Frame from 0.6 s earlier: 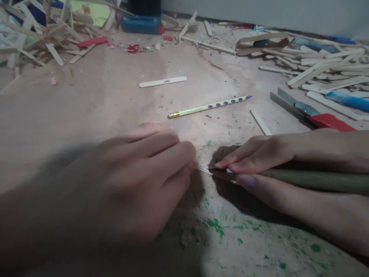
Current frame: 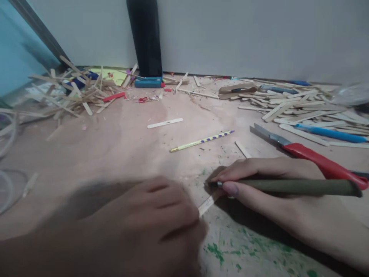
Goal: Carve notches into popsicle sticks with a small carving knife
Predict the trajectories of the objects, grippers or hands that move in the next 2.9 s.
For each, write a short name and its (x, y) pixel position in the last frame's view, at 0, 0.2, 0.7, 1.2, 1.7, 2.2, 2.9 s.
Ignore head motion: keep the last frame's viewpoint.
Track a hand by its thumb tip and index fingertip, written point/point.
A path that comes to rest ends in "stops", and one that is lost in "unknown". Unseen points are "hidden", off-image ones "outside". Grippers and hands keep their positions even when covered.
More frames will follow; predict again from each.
carving knife with olive green handle: (285, 187) (285, 179) (287, 178) (287, 195) (286, 198) (288, 205) (293, 220)
wooden popsicle stick: (206, 205) (201, 192) (204, 201) (200, 201) (201, 207) stops
left hand: (195, 226)/(194, 233) (195, 217)/(198, 219) (194, 209)/(192, 203) (197, 226)/(209, 173) (196, 222)/(211, 179) (194, 226)/(213, 181) (197, 227)/(216, 181)
right hand: (213, 180)/(210, 186) (219, 176)/(216, 177) (217, 180)/(213, 187) (218, 195)/(215, 201) (215, 200)/(214, 203) (215, 202)/(221, 211) (213, 205)/(228, 218)

